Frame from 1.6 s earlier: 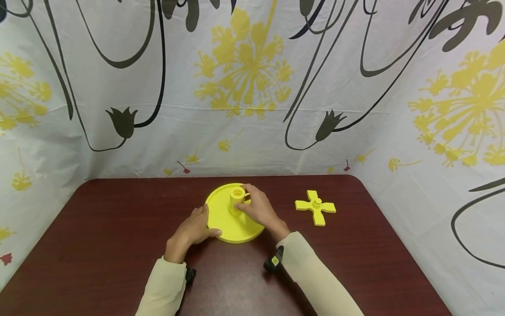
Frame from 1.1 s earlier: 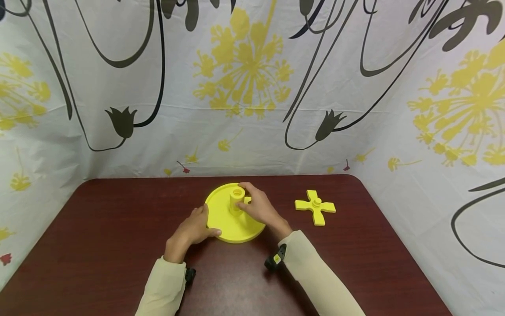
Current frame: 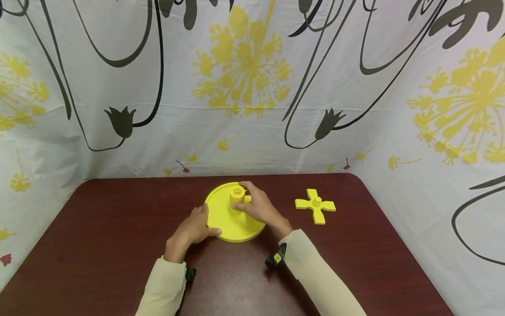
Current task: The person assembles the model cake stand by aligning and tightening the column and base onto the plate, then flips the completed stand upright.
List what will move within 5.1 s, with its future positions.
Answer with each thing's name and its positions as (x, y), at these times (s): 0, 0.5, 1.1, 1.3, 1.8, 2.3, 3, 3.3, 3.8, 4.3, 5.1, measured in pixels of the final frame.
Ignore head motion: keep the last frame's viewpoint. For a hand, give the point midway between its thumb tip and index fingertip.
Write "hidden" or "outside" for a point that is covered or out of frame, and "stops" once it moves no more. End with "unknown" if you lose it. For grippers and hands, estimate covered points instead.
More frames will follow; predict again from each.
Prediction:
yellow cross-shaped base: (316, 205) (316, 205) (316, 205) (316, 205) (316, 205) (316, 205) (316, 205) (316, 205) (315, 205) (312, 207) (297, 196)
right hand: (240, 194) (241, 194) (241, 195) (241, 195) (241, 195) (268, 189) (323, 194) (331, 197) (331, 205) (329, 211) (315, 199)

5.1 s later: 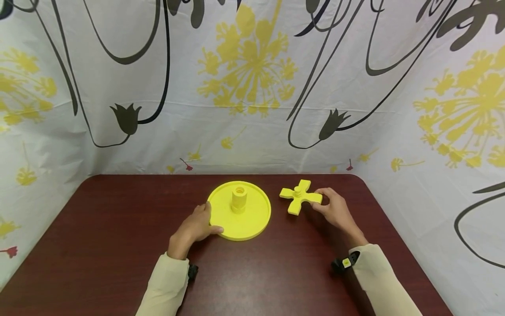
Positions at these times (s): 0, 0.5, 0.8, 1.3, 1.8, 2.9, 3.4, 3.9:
yellow cross-shaped base: (300, 196) (279, 189) (268, 188) (256, 187) (249, 185) (239, 186) stops
right hand: (318, 200) (295, 189) (281, 186) (264, 180) (251, 181) (248, 180) (255, 180) (257, 183)

